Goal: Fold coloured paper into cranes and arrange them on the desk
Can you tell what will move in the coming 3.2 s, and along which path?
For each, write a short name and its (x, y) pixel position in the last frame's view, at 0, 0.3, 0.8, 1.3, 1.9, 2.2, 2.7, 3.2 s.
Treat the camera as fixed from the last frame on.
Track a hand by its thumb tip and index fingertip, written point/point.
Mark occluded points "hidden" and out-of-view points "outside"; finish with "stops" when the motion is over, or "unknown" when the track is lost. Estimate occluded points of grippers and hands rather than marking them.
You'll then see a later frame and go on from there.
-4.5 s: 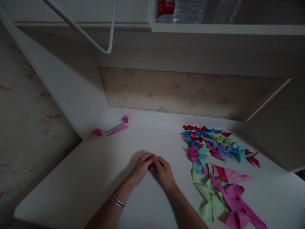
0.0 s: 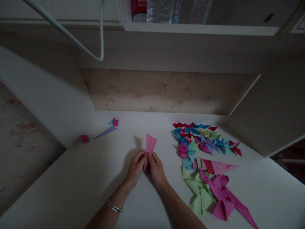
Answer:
pink paper plane: (150, 146) (150, 146) (151, 146) (164, 169) (208, 195) (231, 169) (237, 166) (237, 168)
left hand: (148, 153)/(150, 156) (148, 153)/(150, 155) (149, 154)/(151, 154) (158, 164)/(159, 162) (190, 176)/(185, 180) (212, 164)/(208, 167) (225, 161)/(224, 166) (223, 163)/(217, 163)

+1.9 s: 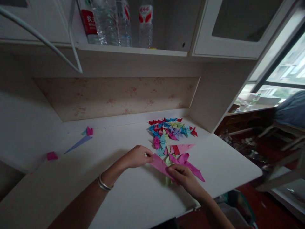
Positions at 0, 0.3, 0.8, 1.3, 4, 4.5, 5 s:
pink paper plane: (160, 165) (177, 146) (187, 145) stops
left hand: (154, 159)/(152, 163) (171, 146)/(169, 150) (184, 143)/(184, 147) (183, 144)/(181, 146) (118, 155)/(120, 160) stops
right hand: (170, 169)/(173, 179) (213, 162)/(211, 164) (213, 165)/(210, 167) (214, 165)/(210, 168) unknown

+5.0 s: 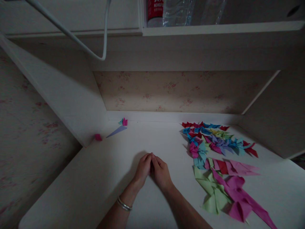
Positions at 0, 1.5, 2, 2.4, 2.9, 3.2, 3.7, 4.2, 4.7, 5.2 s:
magenta paper crane: (125, 122) (125, 121) (128, 123) (139, 124) (156, 154) (157, 151) (157, 151) (160, 151) (161, 151) (158, 147)
right hand: (153, 156)/(148, 161) (121, 127)/(122, 123) (128, 124)/(127, 125) (140, 125)/(139, 125) (160, 155)/(157, 156) (157, 156)/(157, 153) (160, 153)/(158, 152) (163, 151)/(163, 148) (164, 150)/(165, 148) (162, 151)/(160, 151)

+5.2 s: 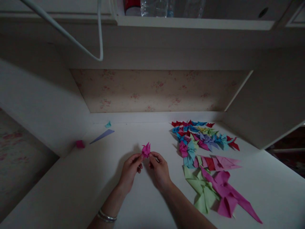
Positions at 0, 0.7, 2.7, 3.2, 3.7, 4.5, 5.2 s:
magenta paper crane: (146, 151) (146, 151) (147, 155) (147, 157) (152, 157) (202, 149) (201, 149)
left hand: (143, 157)/(145, 156) (144, 157)/(145, 157) (147, 161)/(147, 159) (147, 162)/(148, 159) (148, 162)/(149, 160) (149, 166)/(150, 168) (150, 166)/(151, 168)

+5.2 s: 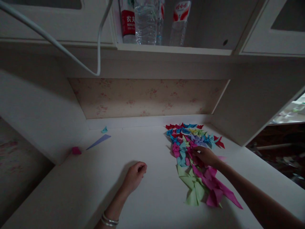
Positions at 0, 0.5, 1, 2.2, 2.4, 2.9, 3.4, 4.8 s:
lavender paper plane: (101, 140) (101, 140) (101, 140) (106, 141) (111, 144) (142, 152) stops
left hand: (146, 166)/(147, 169) (146, 167)/(147, 170) (142, 165)/(145, 167) (106, 144)/(105, 145) (113, 147)/(111, 148) (142, 155)/(144, 156) stops
right hand: (194, 151)/(191, 152) (198, 147)/(196, 145) (142, 171)/(141, 172) (141, 172)/(138, 173) (140, 173)/(138, 173) (144, 163)/(142, 159) (145, 162)/(141, 165) (146, 161)/(143, 167)

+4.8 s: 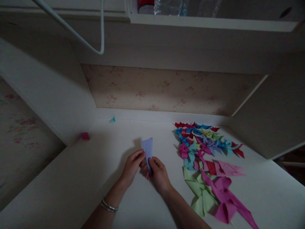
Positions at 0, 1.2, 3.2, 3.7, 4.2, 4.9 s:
lavender paper plane: (148, 150) (151, 159) (237, 166) (237, 169) (231, 168) (231, 168)
left hand: (146, 153)/(147, 151) (143, 154)/(145, 158) (234, 167)/(235, 170) (232, 171)/(235, 175) (219, 189)/(224, 191) (151, 162)/(153, 161)
right hand: (150, 158)/(147, 163) (153, 167)/(149, 174) unknown

